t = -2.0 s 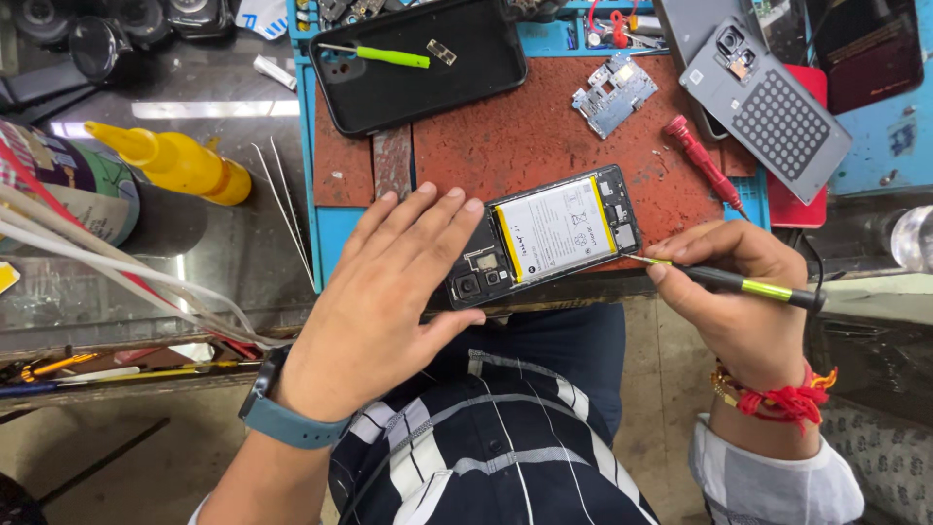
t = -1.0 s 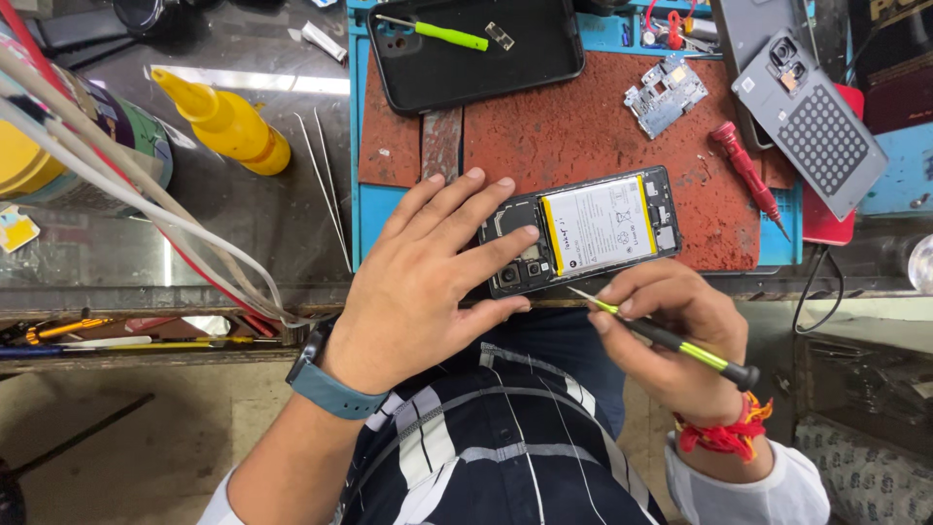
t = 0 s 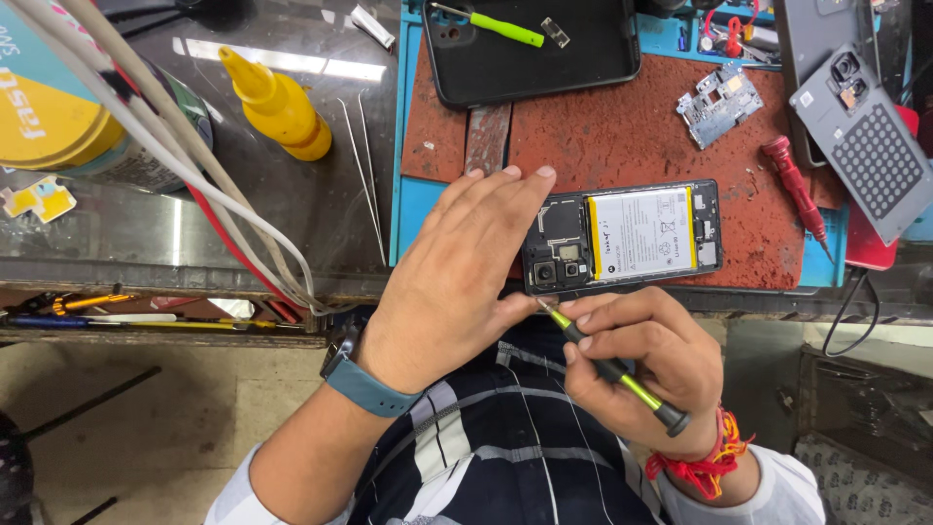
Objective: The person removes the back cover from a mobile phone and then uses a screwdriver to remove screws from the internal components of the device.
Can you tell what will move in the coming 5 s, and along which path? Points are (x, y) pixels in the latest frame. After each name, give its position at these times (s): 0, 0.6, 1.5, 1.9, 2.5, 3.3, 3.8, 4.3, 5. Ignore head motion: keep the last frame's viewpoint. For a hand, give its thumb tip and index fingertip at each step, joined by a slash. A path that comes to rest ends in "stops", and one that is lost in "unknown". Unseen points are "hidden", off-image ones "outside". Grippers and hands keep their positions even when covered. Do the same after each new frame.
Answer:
black and green precision screwdriver: (617, 372) (593, 375) (613, 364) (594, 371) (605, 362) (598, 365) stops
left hand: (542, 305)/(546, 172) (539, 303)/(541, 179) (537, 297)/(543, 188) (533, 297)/(539, 187) stops

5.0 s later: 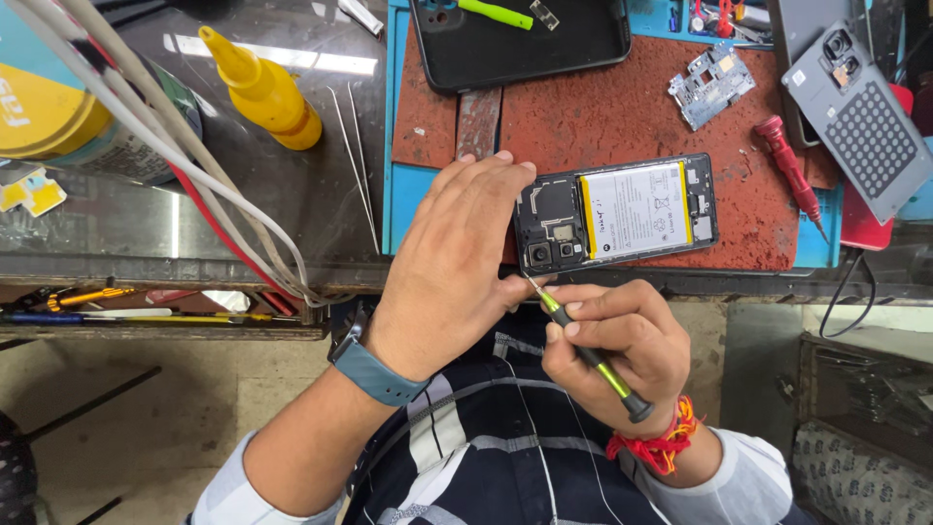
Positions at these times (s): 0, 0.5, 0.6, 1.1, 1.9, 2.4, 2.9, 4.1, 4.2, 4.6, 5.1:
opened phone with exposed battery: (614, 214) (619, 219) (621, 220) (624, 219) (633, 217) (642, 207) (661, 202) (650, 212) stops
black and green precision screwdriver: (590, 354) (635, 373) (653, 375) (651, 366) (746, 335) (778, 278) (835, 264) (767, 276) (773, 269) (761, 270) (784, 276)
left hand: (529, 283)/(528, 173) (542, 300)/(540, 209) (534, 302)/(537, 245) (527, 290)/(526, 283) (529, 255)/(489, 222) (558, 293)/(536, 175) (561, 292)/(554, 196) (635, 281)/(656, 230) stops
right hand: (553, 328)/(580, 333) (594, 343)/(627, 346) (614, 344)/(647, 349) (613, 340)/(638, 344) (719, 296)/(753, 305) (749, 249)/(781, 253) (807, 234)/(842, 234) (733, 248)/(767, 256) (733, 242)/(766, 249) (732, 247)/(762, 253) (747, 243)/(771, 243)

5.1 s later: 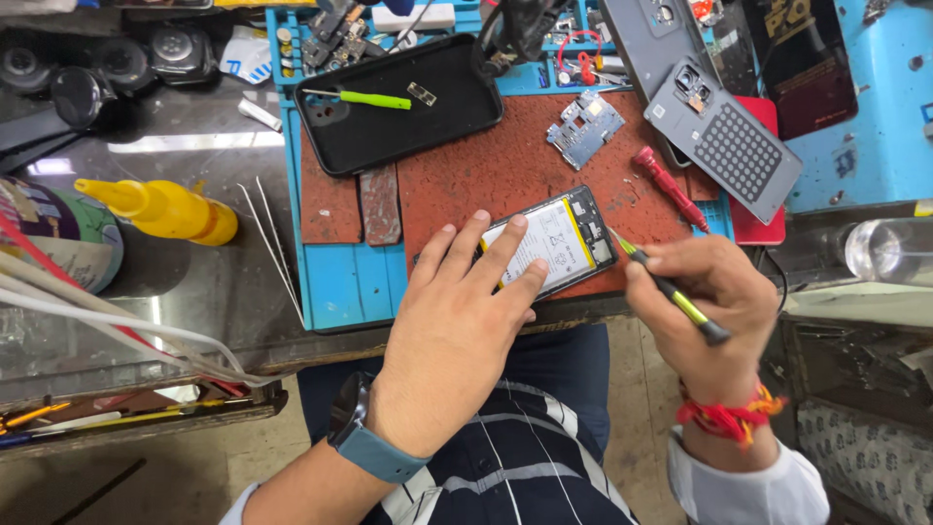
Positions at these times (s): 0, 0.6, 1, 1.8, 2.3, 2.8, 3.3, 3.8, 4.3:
black and green precision screwdriver: (666, 287) (664, 284) (666, 287) (660, 282) (657, 279) (661, 289) (707, 264) (647, 226) (633, 237)
right hand: (632, 262)/(650, 260) (630, 265)/(653, 262) (630, 262)/(651, 263) (628, 261)/(651, 258) (632, 264)/(654, 262) (628, 262)/(652, 263) (663, 224)/(663, 214) (604, 214)/(617, 210) (607, 221)/(623, 217)

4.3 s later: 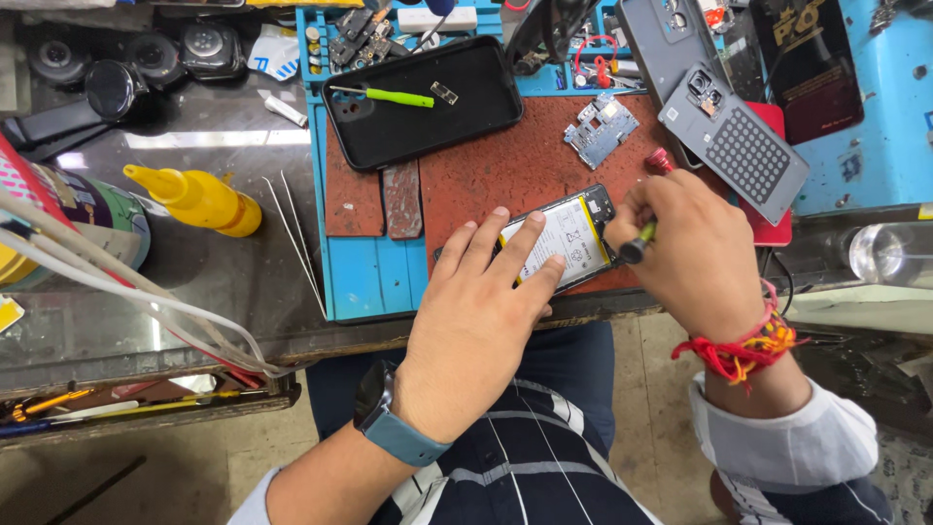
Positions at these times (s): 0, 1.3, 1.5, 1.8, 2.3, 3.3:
black and green precision screwdriver: (646, 233) (661, 252) (663, 257) (710, 275) (728, 291) (661, 350)
left hand: (545, 306)/(554, 262) (546, 307)/(555, 261) (548, 313)/(556, 262) (539, 320)/(553, 256) (507, 344)/(492, 256) (513, 324)/(470, 222)
right hand: (621, 218)/(637, 214) (627, 238)/(642, 241) (638, 232)/(651, 237) (687, 235)/(683, 238) (710, 258)/(729, 256) (619, 315)/(641, 317)

